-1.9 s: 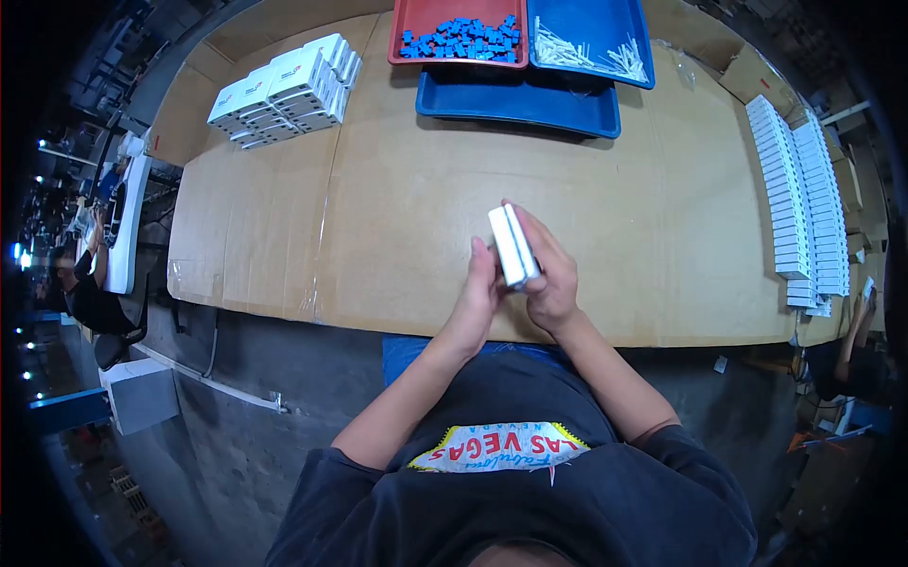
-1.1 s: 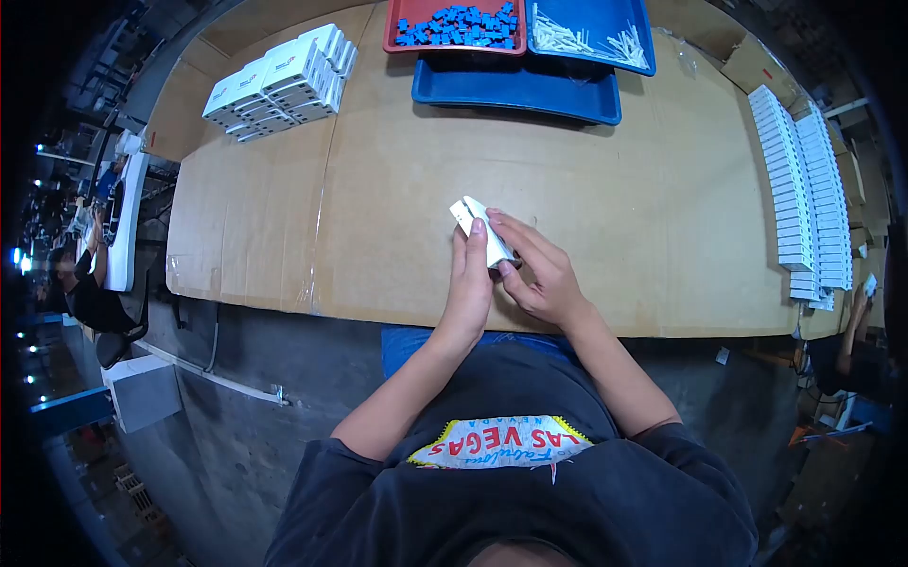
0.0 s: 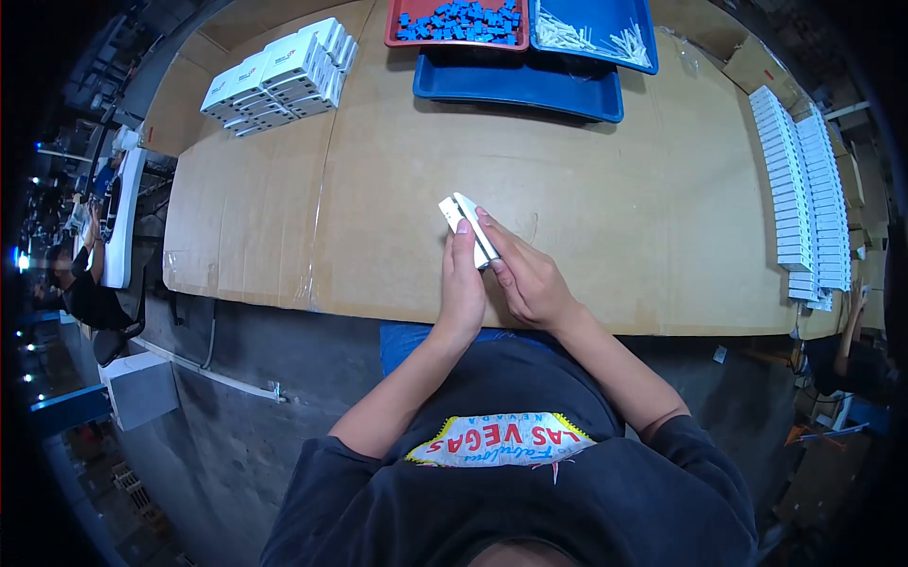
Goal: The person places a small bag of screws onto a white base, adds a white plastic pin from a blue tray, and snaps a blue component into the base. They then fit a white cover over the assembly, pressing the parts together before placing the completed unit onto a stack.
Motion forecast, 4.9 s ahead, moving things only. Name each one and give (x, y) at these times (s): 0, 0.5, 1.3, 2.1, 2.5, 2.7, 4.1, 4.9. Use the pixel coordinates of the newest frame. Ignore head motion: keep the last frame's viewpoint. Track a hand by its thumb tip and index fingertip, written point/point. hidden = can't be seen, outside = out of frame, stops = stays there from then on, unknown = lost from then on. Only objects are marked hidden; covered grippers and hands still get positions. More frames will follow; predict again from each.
white square plastic base: (460, 230) (503, 230) (474, 229) (486, 246) (490, 241) (492, 244) (480, 265) (484, 232)
white square cover: (477, 228) (516, 229) (488, 238) (502, 253) (504, 242) (506, 234) (494, 262) (499, 228)
left hand: (456, 224)/(481, 219) (516, 263)/(469, 175) (452, 253)/(466, 186) (471, 277)/(484, 193) (497, 279)/(473, 192) (512, 281)/(472, 191) (444, 223)/(503, 217) (473, 226)/(487, 202)
right hand: (497, 262)/(486, 222) (518, 240)/(510, 206) (488, 275)/(498, 224) (517, 228)/(483, 233) (522, 226)/(493, 222) (500, 244)/(489, 219) (489, 311)/(486, 233) (520, 245)/(505, 194)

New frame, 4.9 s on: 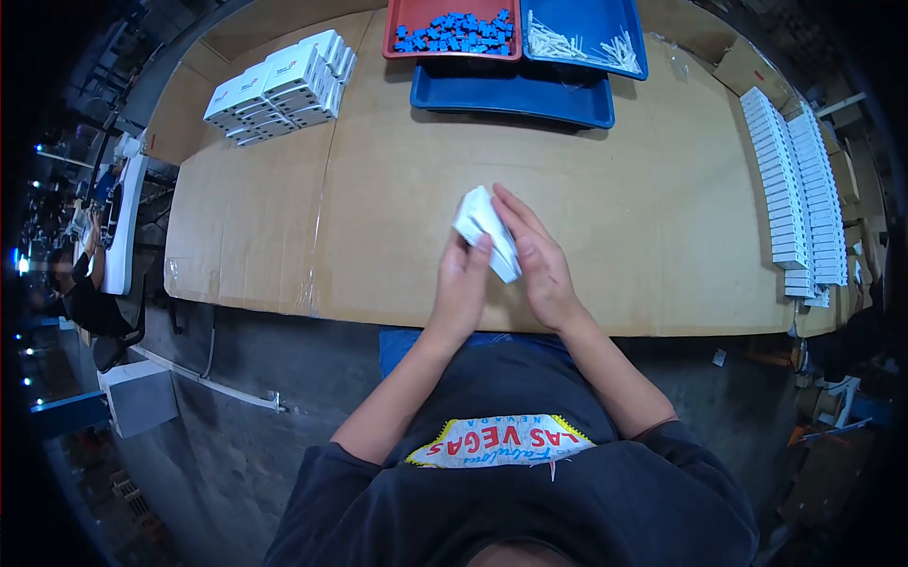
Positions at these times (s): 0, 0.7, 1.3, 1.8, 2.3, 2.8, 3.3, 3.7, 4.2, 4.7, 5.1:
white square plastic base: (480, 235) (465, 235) (462, 240) (464, 240) (486, 248) (500, 250) (478, 242) (519, 248) (507, 235) (488, 249) (486, 229)
white square cover: (494, 231) (481, 240) (480, 244) (482, 248) (505, 256) (517, 259) (498, 250) (532, 258) (518, 230) (504, 239) (500, 229)
left hand: (469, 229)/(482, 207) (462, 227)/(478, 217) (462, 237)/(482, 232) (493, 273)/(438, 192) (487, 254)/(471, 196) (501, 301)/(493, 196) (473, 289)/(471, 183) (517, 307)/(517, 189) (530, 269)/(492, 182) (492, 276)/(482, 199) (507, 271)/(463, 179)
right hand: (514, 247)/(500, 199) (497, 269)/(490, 225) (498, 274)/(491, 234) (525, 248)/(500, 225) (499, 293)/(509, 234) (517, 301)/(523, 244) (516, 294)/(509, 232) (549, 233)/(507, 233) (516, 240)/(513, 212) (500, 257)/(494, 218) (518, 236)/(502, 207)

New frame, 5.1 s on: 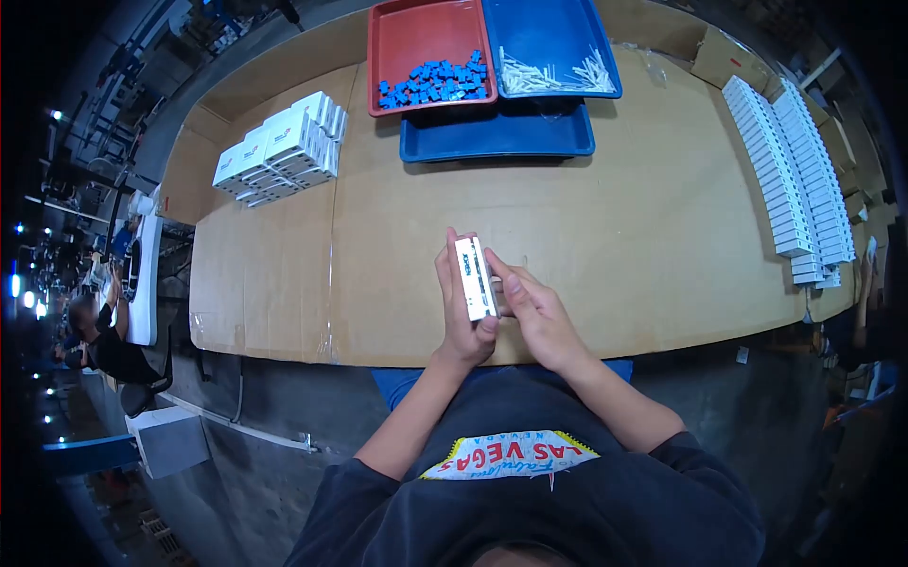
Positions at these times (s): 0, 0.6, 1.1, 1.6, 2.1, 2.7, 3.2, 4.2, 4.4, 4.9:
white square plastic base: (471, 279) (474, 302) (464, 275) (449, 271) (451, 275) (473, 271) (438, 263) (454, 283) (468, 288) (461, 285)
white square cover: (485, 276) (479, 298) (471, 269) (460, 272) (460, 272) (478, 265) (448, 269) (473, 289) (483, 290) (468, 276)
left hand: (490, 317)/(449, 233) (455, 266)/(503, 266) (456, 263)/(456, 237) (450, 263)/(469, 258) (447, 266)/(474, 268) (499, 308)/(449, 230) (431, 277)/(431, 227) (446, 320)/(451, 237) (470, 325)/(460, 242) (479, 309)/(445, 242)
right hand: (502, 281)/(489, 254) (481, 345)/(479, 265) (496, 275)/(484, 237) (482, 297)/(473, 262) (484, 299)/(474, 266) (479, 277)/(475, 254) (457, 310)/(457, 261) (496, 260)/(467, 270) (499, 263)/(470, 274) (469, 289)/(468, 258)

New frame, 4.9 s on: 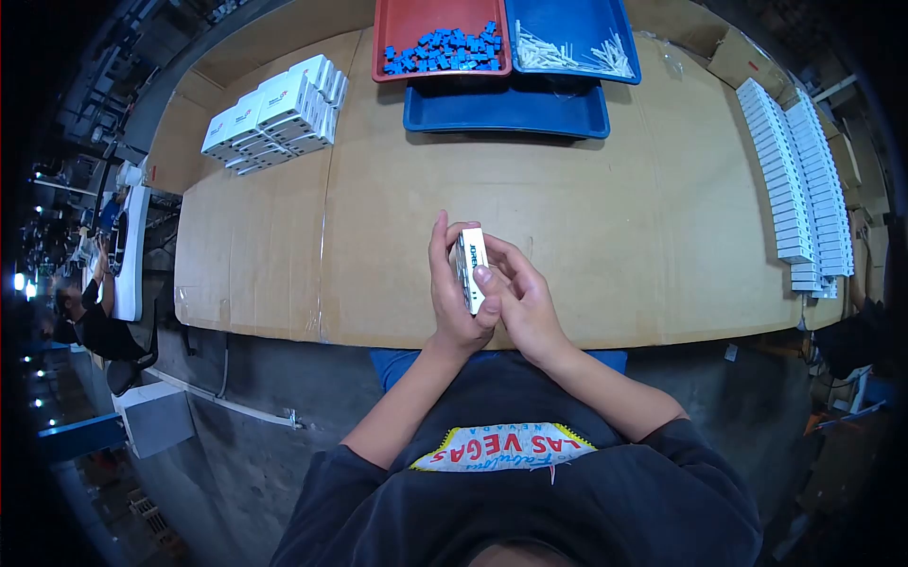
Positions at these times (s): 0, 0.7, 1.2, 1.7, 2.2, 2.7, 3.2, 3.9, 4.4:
white square plastic base: (471, 266) (459, 260) (476, 290) (494, 282) (462, 260) (472, 241) stops
white square cover: (482, 258) (473, 259) (489, 291) (531, 252) (527, 255) (541, 227) stops
small clear plastic bag: hidden hidden hidden hidden hidden hidden (562, 86) (559, 89) (510, 239)
left hand: (490, 293)/(452, 218) (472, 297)/(446, 218) (452, 248)/(504, 249) (452, 249)/(503, 251) (440, 266)/(443, 236) (485, 281)/(475, 244) (487, 288)/(472, 254) (459, 279)/(447, 253) (475, 222)/(483, 229)
right hand: (477, 270)/(476, 236) (482, 265)/(471, 241) (480, 327)/(476, 256) (552, 277)/(532, 213) (535, 283)/(544, 265) (529, 251)/(535, 221) (555, 158)/(557, 158) (570, 88)/(570, 97) (521, 233)/(516, 200)

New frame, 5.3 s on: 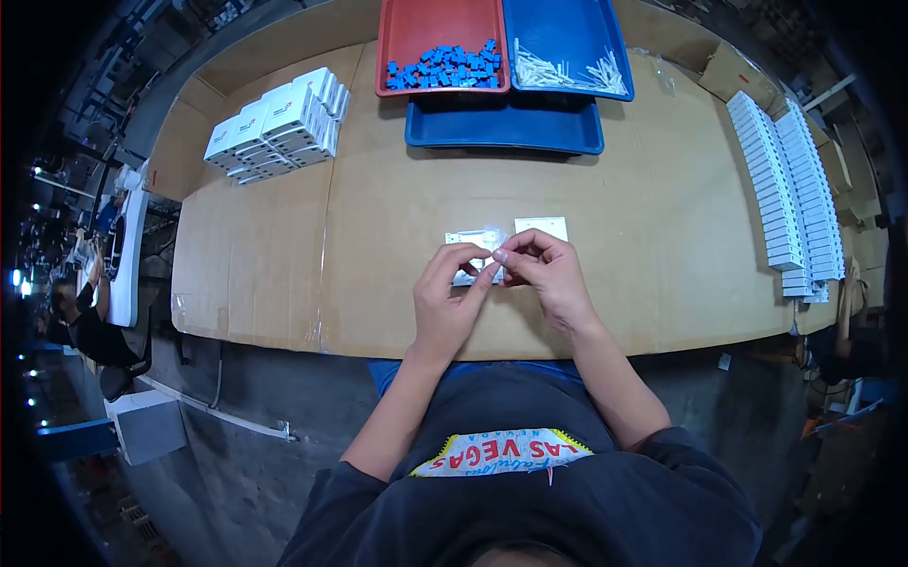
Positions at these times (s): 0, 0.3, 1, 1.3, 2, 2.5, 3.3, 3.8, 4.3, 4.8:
small clear plastic bag: (490, 254) (502, 253) (478, 263) (481, 263) (485, 279) (480, 278) (489, 282) (489, 295) (487, 298) (478, 282)
left hand: (495, 268)/(485, 255) (491, 270)/(487, 259) (459, 246)/(479, 258) (468, 251)/(480, 251) (502, 298)/(494, 257) (505, 294)/(492, 255) (489, 273)/(503, 278) (485, 280)/(504, 293) (475, 274)/(510, 286) (457, 264)/(494, 265)
right hand: (500, 252)/(502, 251) (500, 254)/(500, 257) (497, 274)/(489, 265) (497, 261)/(493, 248) (500, 268)/(500, 275) (505, 263)/(481, 257) (508, 261)/(471, 265) (493, 268)/(469, 274) (571, 98)/(564, 94) (573, 77)/(569, 78)

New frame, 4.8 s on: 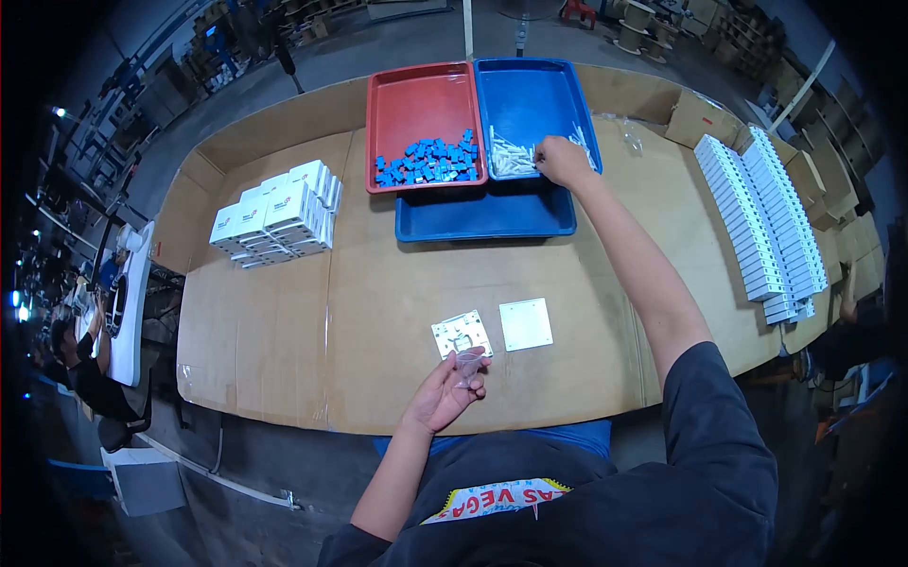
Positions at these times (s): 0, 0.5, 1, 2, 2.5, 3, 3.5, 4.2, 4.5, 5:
small clear plastic bag: (468, 367) (460, 353) (471, 337) (473, 354) (475, 361) (482, 375) (480, 372) (469, 366) (475, 370) (478, 373)
thin translucent pin: hidden (546, 127) (484, 306) (465, 349) (472, 375) (476, 388) (474, 385) (467, 379) (470, 383) hidden
white plastic pin: hidden hidden hidden hidden hidden (579, 133) (537, 130) (501, 321) (488, 347) (481, 369)
left hand: (449, 351)/(482, 350) (436, 333)/(477, 334) (449, 315)/(485, 319) (456, 332)/(482, 335) (454, 335)/(497, 343) (468, 353)/(503, 359) (467, 354)/(500, 357) (447, 346)/(485, 342) (457, 350)/(490, 352) (467, 357)/(492, 362)
right hand: (544, 161)/(541, 162) (551, 129)/(544, 128) (490, 305)/(488, 297) (465, 343)/(469, 353) (535, 208)/(529, 211) (580, 148)/(577, 146) (538, 135)/(537, 136) (507, 322)/(507, 309) (497, 347)/(494, 337) (489, 367)/(480, 366)

